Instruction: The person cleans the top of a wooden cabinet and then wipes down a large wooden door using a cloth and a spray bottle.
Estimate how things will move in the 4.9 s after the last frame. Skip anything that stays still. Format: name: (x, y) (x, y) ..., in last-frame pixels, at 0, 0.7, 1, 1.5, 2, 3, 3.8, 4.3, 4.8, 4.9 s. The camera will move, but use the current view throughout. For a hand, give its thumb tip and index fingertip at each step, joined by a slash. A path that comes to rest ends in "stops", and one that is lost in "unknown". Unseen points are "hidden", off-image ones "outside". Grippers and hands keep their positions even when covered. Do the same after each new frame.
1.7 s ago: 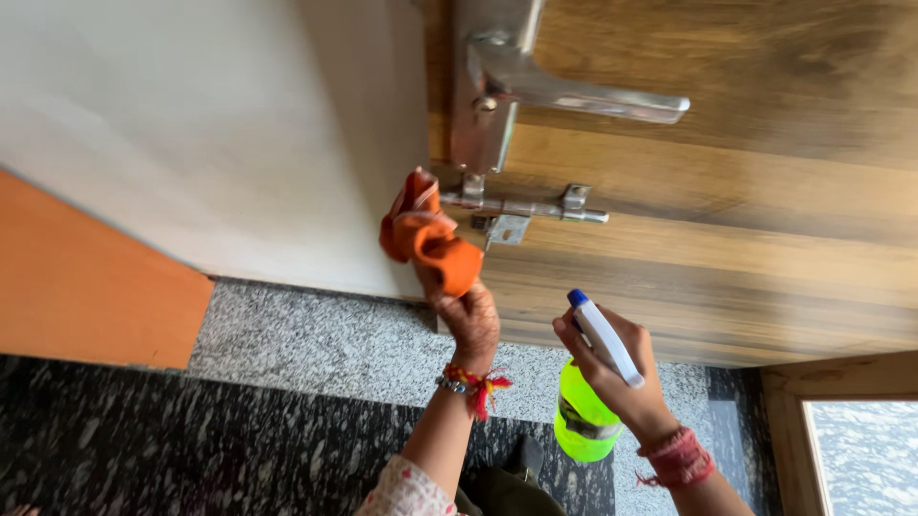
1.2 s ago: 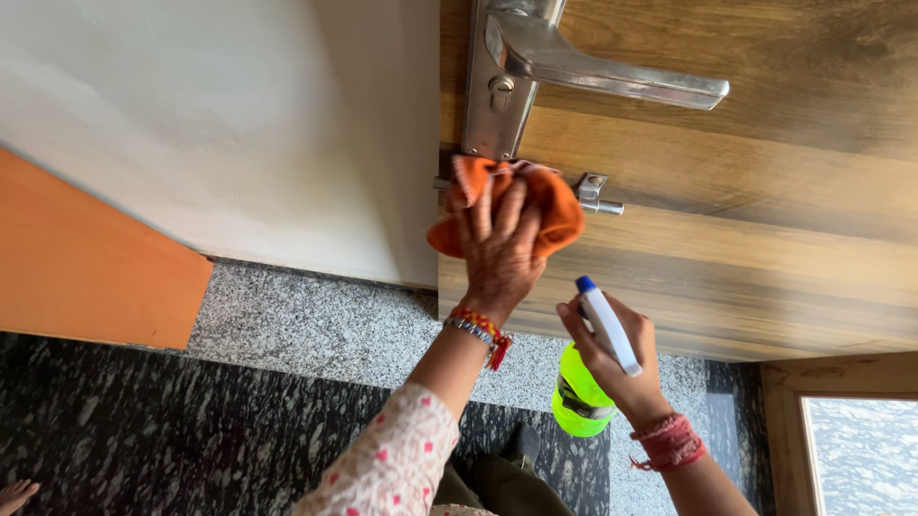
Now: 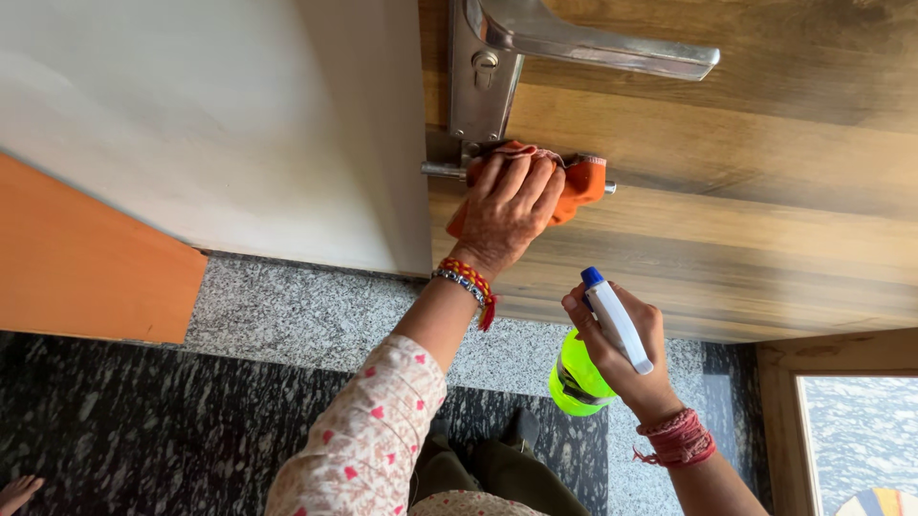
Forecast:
orange cloth: (542, 183) (434, 189) (461, 193) (506, 228) (494, 228) (483, 272) (551, 203) (544, 263) (529, 304) (529, 305)
neon green spray bottle: (591, 354) (586, 358) (578, 352) (591, 351) (606, 349) (657, 357) (654, 366) (611, 378) (590, 421) (587, 424)
steel sliding door bolt with hasp: (518, 179) (518, 179) (528, 187) (551, 186) (541, 183) (541, 183) (555, 184) stops
left hand: (546, 190)/(554, 165) (464, 200)/(448, 167) (495, 222)/(471, 179) (526, 253)/(495, 212) (509, 260)/(509, 210) (517, 281)/(517, 240) (573, 197)/(550, 171) (557, 263)/(548, 240) (532, 308)/(540, 278) (530, 313)/(535, 277)
right hand: (566, 302)/(572, 305) (564, 305)/(565, 307) (555, 302)/(558, 301) (573, 303)/(574, 302) (596, 301)/(591, 299) (663, 308)/(653, 306) (669, 314)/(660, 312) (617, 323)/(609, 322) (567, 347)/(567, 343) (567, 345)/(568, 347)

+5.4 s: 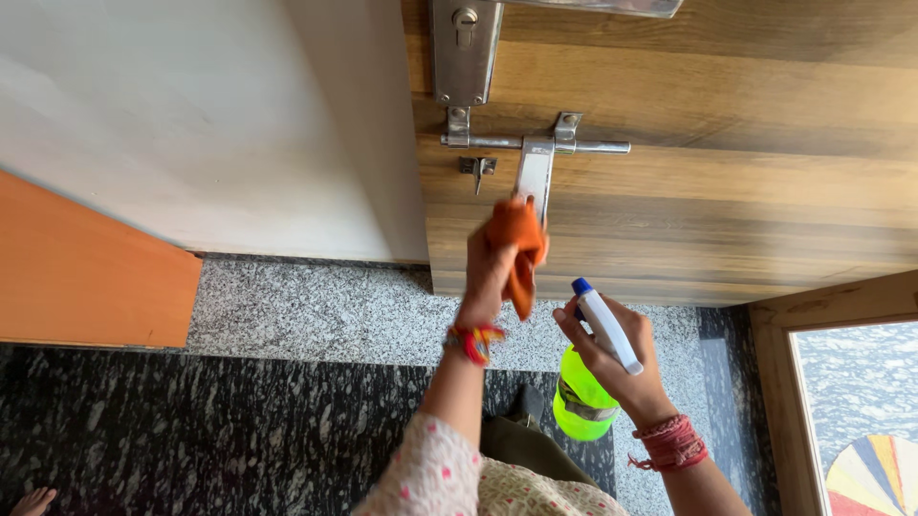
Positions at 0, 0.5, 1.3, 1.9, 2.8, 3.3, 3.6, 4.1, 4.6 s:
orange cloth: (516, 244) (545, 172) (539, 225) (499, 247) (458, 207) (476, 190) (468, 226) (474, 180) (455, 233)
neon green spray bottle: (590, 373) (598, 357) (587, 360) (587, 355) (539, 305) (565, 305) (567, 310) (581, 309) (576, 312)
left hand: (526, 241)/(536, 221) (543, 160)/(529, 153) (535, 211)/(529, 205) (497, 251)/(496, 215) (480, 219)/(438, 177) (478, 198)/(448, 171) (461, 218)/(451, 211) (482, 182)/(458, 152) (453, 208)/(451, 200)
right hand: (556, 318)/(566, 322) (577, 306)/(582, 308) (573, 311)/(573, 309) (571, 307)/(571, 305) (487, 254)/(507, 261) (520, 258)/(532, 263) (527, 265)/(541, 271) (543, 265)/(556, 274) (538, 267)/(551, 274)

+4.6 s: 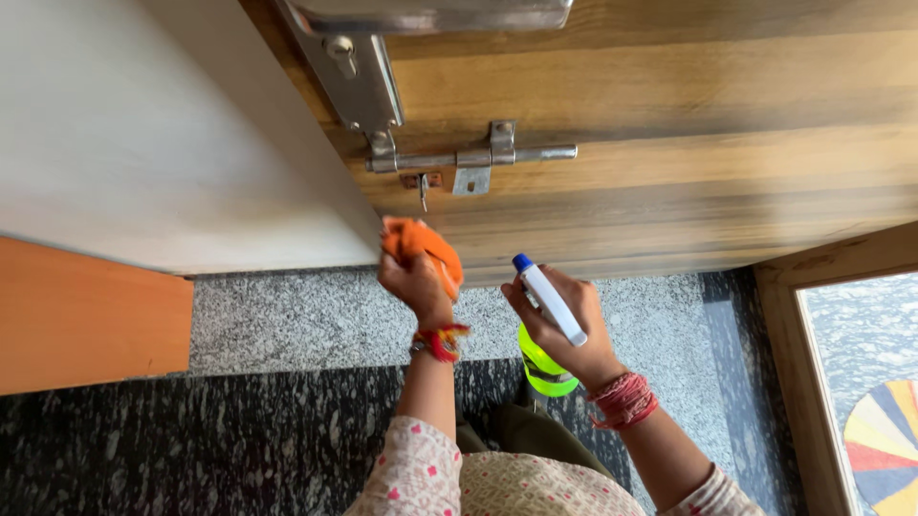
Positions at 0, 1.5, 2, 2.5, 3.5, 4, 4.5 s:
orange cloth: (423, 252) (387, 236) (351, 201) (363, 190) (497, 247) (493, 276) (453, 285)
neon green spray bottle: (548, 335) (524, 354) (495, 377) (512, 394) (652, 432) (625, 464) (509, 492)
left hand: (418, 227)/(414, 218) (379, 217)/(365, 200) (335, 180)/(313, 154) (363, 171)/(337, 141) (496, 225)/(471, 195) (490, 248)/(474, 228) (465, 283)/(451, 253)
right hand: (504, 291)/(519, 296) (486, 308)/(498, 307) (460, 315)/(469, 310) (489, 315)/(495, 318) (633, 351)/(635, 356) (613, 382)/(620, 388) (535, 429)/(536, 424)

